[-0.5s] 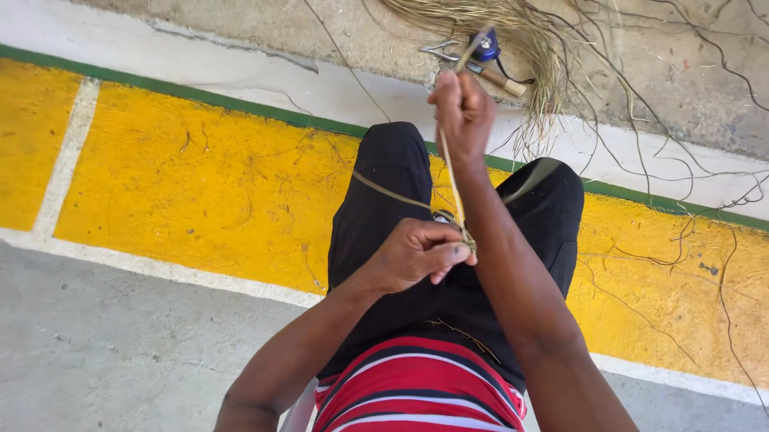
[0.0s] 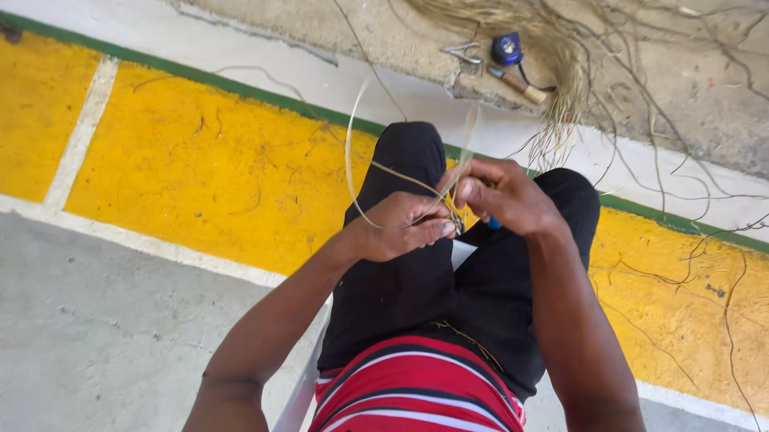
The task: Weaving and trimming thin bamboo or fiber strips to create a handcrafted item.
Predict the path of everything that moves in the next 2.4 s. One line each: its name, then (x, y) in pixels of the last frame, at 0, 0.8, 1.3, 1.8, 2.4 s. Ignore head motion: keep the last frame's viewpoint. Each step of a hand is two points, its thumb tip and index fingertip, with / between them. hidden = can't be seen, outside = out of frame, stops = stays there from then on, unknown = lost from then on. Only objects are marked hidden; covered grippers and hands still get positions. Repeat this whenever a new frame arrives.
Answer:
small woven fiber piece with long strands: (454, 222) (415, 192) (413, 207) (425, 217) (427, 227)
awl with blue-ended handle: (488, 218) (455, 229) (455, 236) (459, 245) (461, 253)
left hand: (448, 230)/(446, 238) (415, 205)/(422, 195) (413, 216)/(418, 215) (422, 227)/(427, 220) (426, 236)/(429, 219)
right hand: (459, 173)/(454, 188) (444, 214)/(450, 199) (440, 243)/(445, 215) (445, 245)/(440, 222) (450, 257)/(444, 231)

